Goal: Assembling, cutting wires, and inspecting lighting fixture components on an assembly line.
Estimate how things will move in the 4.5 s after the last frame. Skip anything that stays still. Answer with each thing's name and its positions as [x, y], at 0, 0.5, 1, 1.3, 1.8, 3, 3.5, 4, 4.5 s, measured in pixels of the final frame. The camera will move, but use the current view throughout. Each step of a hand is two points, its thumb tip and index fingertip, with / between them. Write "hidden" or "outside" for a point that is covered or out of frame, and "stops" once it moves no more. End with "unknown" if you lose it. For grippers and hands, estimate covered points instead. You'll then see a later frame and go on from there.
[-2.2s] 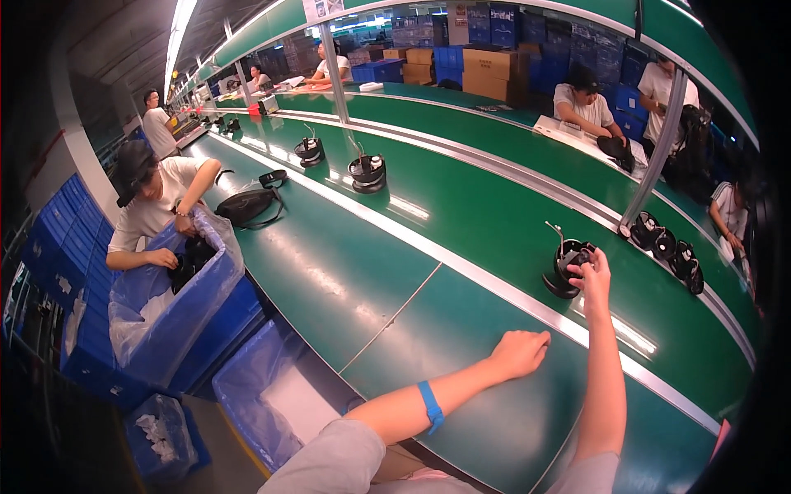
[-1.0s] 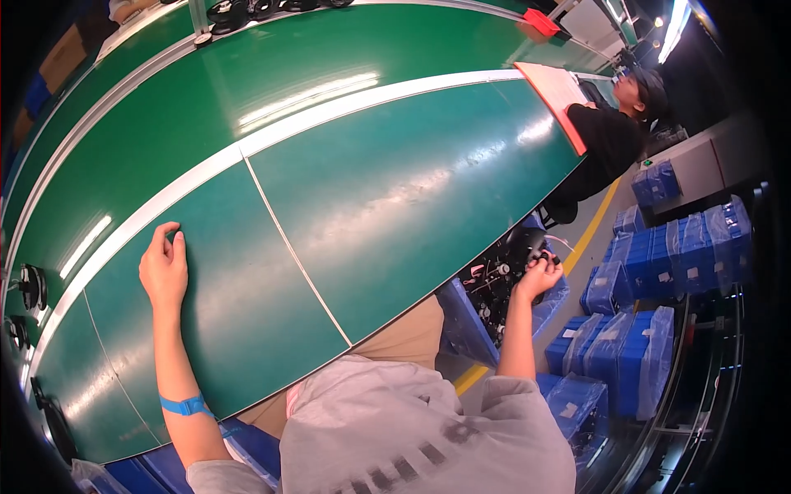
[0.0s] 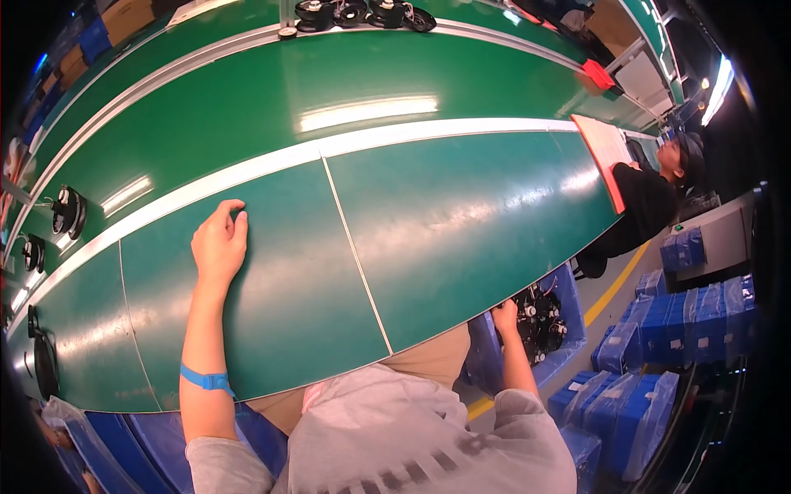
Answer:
left hand: [241, 216]/[239, 208] [253, 210]/[247, 201] [269, 200]/[260, 201] stops
right hand: [493, 304]/[498, 297] [555, 233]/[561, 221] [301, 200]/[278, 184] [312, 193]/[291, 179] [302, 199]/[287, 181] [307, 203]/[285, 177] [307, 201]/[284, 178] [309, 199]/[288, 188] [310, 202]/[295, 192]

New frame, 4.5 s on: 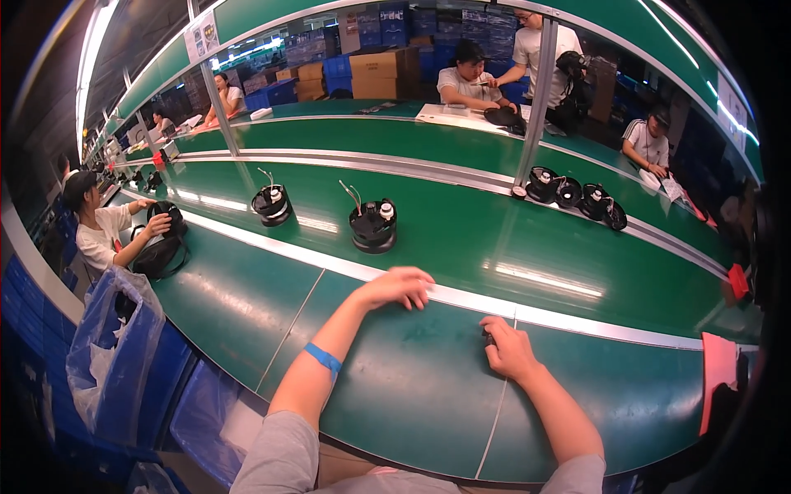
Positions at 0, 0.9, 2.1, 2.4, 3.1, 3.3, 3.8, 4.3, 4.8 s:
black round fixture assembly with wires: [373, 226] [373, 226] [413, 266] [402, 265] [434, 322] [462, 351] [467, 354] stops
left hand: [426, 285]/[433, 284] [402, 255]/[393, 237] [395, 261]/[396, 247] [390, 255]/[396, 253] [434, 291]/[436, 293] [465, 320]/[465, 324] stops
right hand: [495, 344]/[490, 332] [492, 344]/[485, 332] [497, 340]/[487, 325] [496, 338]/[487, 323] [509, 330]/[498, 316] [508, 330]/[500, 313] [486, 344]/[485, 325] [484, 347]/[492, 322] [495, 338]/[494, 317]

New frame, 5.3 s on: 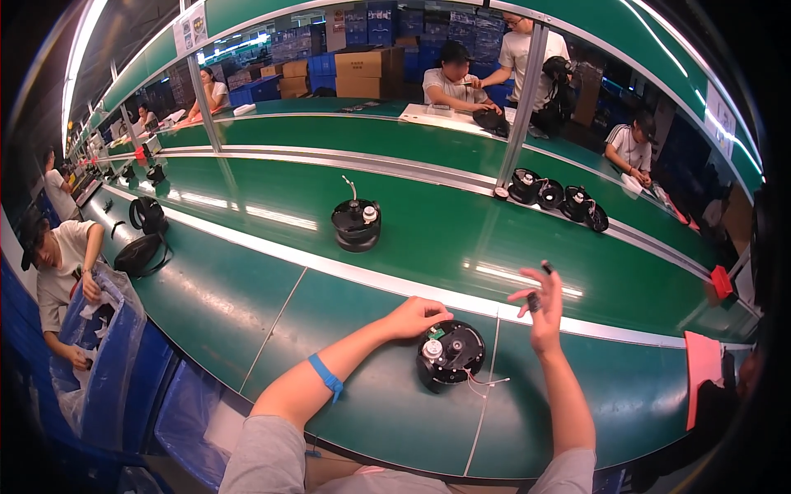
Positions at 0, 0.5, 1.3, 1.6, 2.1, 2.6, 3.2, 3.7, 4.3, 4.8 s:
black round fixture assembly with wires: [356, 225] [356, 225] [356, 225] [412, 238] [415, 277] [419, 296] [392, 325] stops
left hand: [450, 318]/[447, 321] [449, 317]/[445, 321] [395, 252]/[389, 240] [396, 255]/[389, 253] [397, 266]/[396, 250] [403, 271]/[407, 268] [404, 269]/[402, 295] [410, 270]/[407, 285] [416, 277]/[411, 290] [416, 277]/[410, 290]
right hand: [531, 295]/[545, 262] [492, 321]/[487, 303] [481, 325]/[486, 301] [481, 324]/[486, 302] [482, 325]/[482, 299] [482, 324]/[486, 300] [514, 299]/[511, 283] [501, 311]/[489, 293] [500, 316]/[485, 303] [475, 347]/[457, 333]

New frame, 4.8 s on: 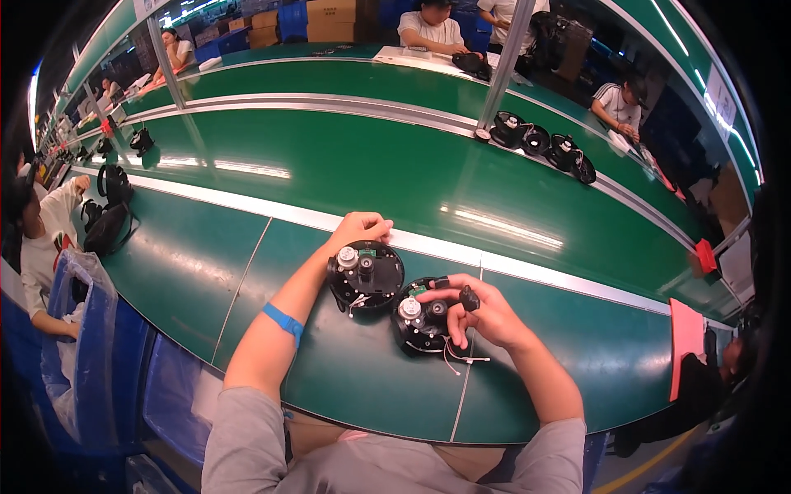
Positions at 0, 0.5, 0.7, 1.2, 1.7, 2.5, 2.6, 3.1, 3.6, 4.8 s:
black round fixture assembly with wires: [429, 317] [499, 364] [577, 408] [586, 448] [553, 445] hidden hidden hidden hidden hidden
black round fixture assembly with wires: [365, 277] [365, 277] [365, 277] [365, 277] [365, 277] [365, 277] [422, 331] [575, 450] [577, 442] hidden
left hand: [391, 223]/[386, 238] [393, 224]/[387, 236] [383, 218]/[375, 231] [376, 213]/[371, 227] [379, 214]/[373, 228] [432, 277]/[433, 261] [431, 277]/[432, 262] [422, 275]/[427, 264] [421, 272]/[426, 259] [434, 280]/[440, 260]
right hand: [458, 302]/[438, 286] [534, 382]/[534, 354] [618, 417]/[615, 403] [603, 450]/[603, 444] [563, 440]/[564, 434] [483, 344]/[477, 307] [451, 341]/[433, 307] [611, 457]/[606, 449] [598, 427]/[595, 423] [505, 311]/[500, 290]

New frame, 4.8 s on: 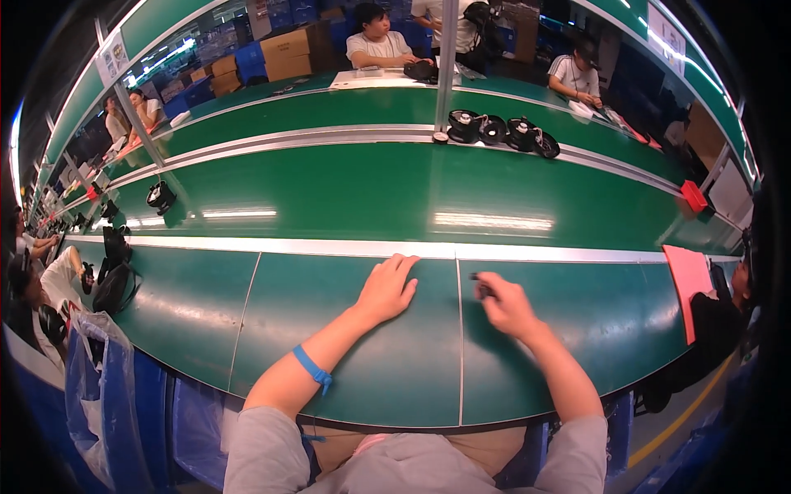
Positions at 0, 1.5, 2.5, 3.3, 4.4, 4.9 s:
left hand: [415, 281]/[417, 261] [422, 284]/[425, 275] [427, 284]/[428, 275] [427, 283]/[423, 276] [271, 228]/[282, 225] [113, 286]/[127, 276]
right hand: [488, 297]/[479, 277] [443, 282]/[435, 266] [439, 280]/[430, 258] [440, 282]/[430, 261] stops

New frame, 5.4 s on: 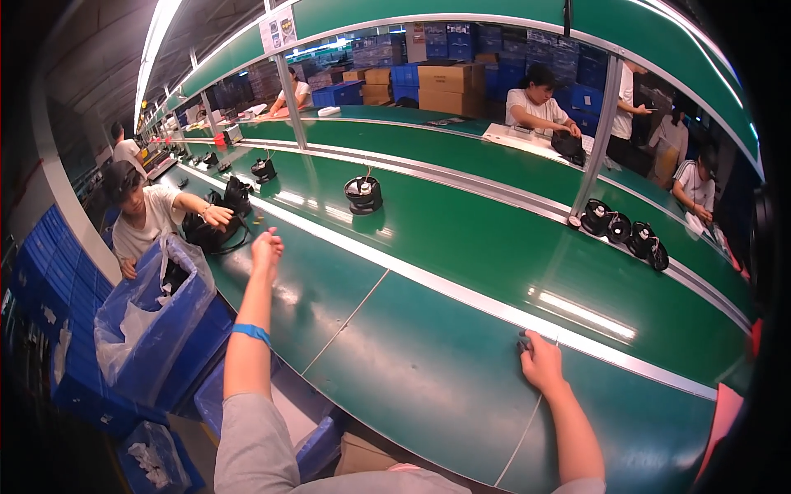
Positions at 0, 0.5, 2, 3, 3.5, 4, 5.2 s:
black and yellow wire cutters: [267, 240] [522, 314] [561, 334] [564, 335] [569, 338] [555, 338] [559, 348]
left hand: [269, 232]/[275, 229] [502, 328]/[508, 333] [544, 367]/[546, 335] [543, 383]/[553, 332] [537, 377]/[553, 340] [530, 379]/[544, 335] [530, 379]/[552, 342]
right hand: [529, 352]/[527, 334] [530, 342]/[541, 317] [562, 329]/[551, 331] [561, 330]/[552, 330] [558, 330]/[550, 332] [550, 328]/[539, 333] [575, 324]/[559, 319]

